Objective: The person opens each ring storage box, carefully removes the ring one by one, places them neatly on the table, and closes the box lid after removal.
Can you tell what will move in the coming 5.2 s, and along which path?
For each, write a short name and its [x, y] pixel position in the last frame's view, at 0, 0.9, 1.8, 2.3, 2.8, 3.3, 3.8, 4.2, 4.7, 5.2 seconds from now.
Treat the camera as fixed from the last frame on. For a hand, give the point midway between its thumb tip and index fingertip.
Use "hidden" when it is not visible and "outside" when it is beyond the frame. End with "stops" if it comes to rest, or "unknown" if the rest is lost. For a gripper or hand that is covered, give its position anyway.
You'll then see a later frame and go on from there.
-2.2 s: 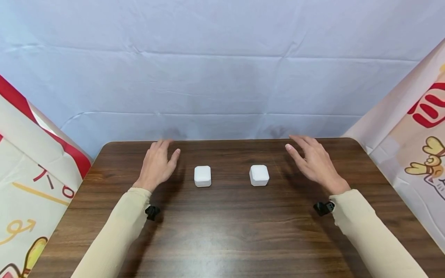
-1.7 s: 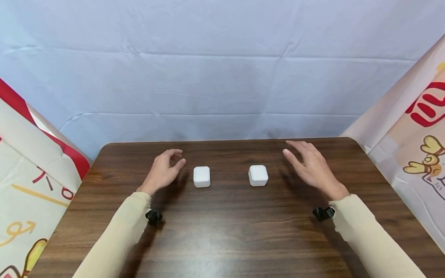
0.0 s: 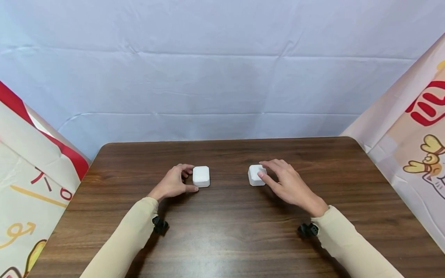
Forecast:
right hand: [265, 170] [252, 172] [236, 177] [229, 177] [221, 176] [214, 176] [213, 175] [210, 175] stops

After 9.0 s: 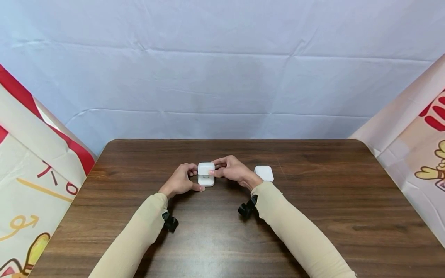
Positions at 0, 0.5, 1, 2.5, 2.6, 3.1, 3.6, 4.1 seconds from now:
right hand: [215, 168] [215, 167] [216, 166] [216, 163] [216, 163] [219, 168] [219, 177] [215, 178]

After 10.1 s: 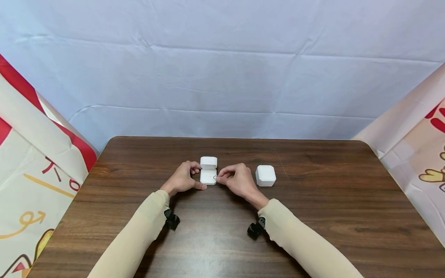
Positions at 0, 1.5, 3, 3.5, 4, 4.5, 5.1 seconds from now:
silver ring: [215, 178] [222, 183] stops
right hand: [222, 178] [229, 184] [229, 185] [229, 185] [230, 185] [229, 185] [227, 179]

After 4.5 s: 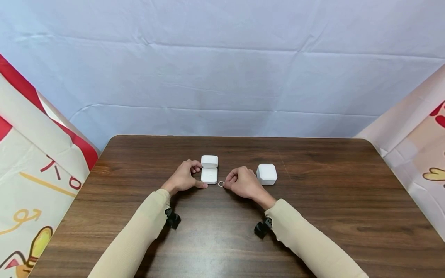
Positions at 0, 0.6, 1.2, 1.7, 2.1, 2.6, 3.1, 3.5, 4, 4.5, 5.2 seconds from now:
right hand: [230, 183] [228, 178] [225, 171] [223, 164] [223, 160] [221, 159] [219, 160] [219, 161] [218, 162] [218, 164] [218, 166]

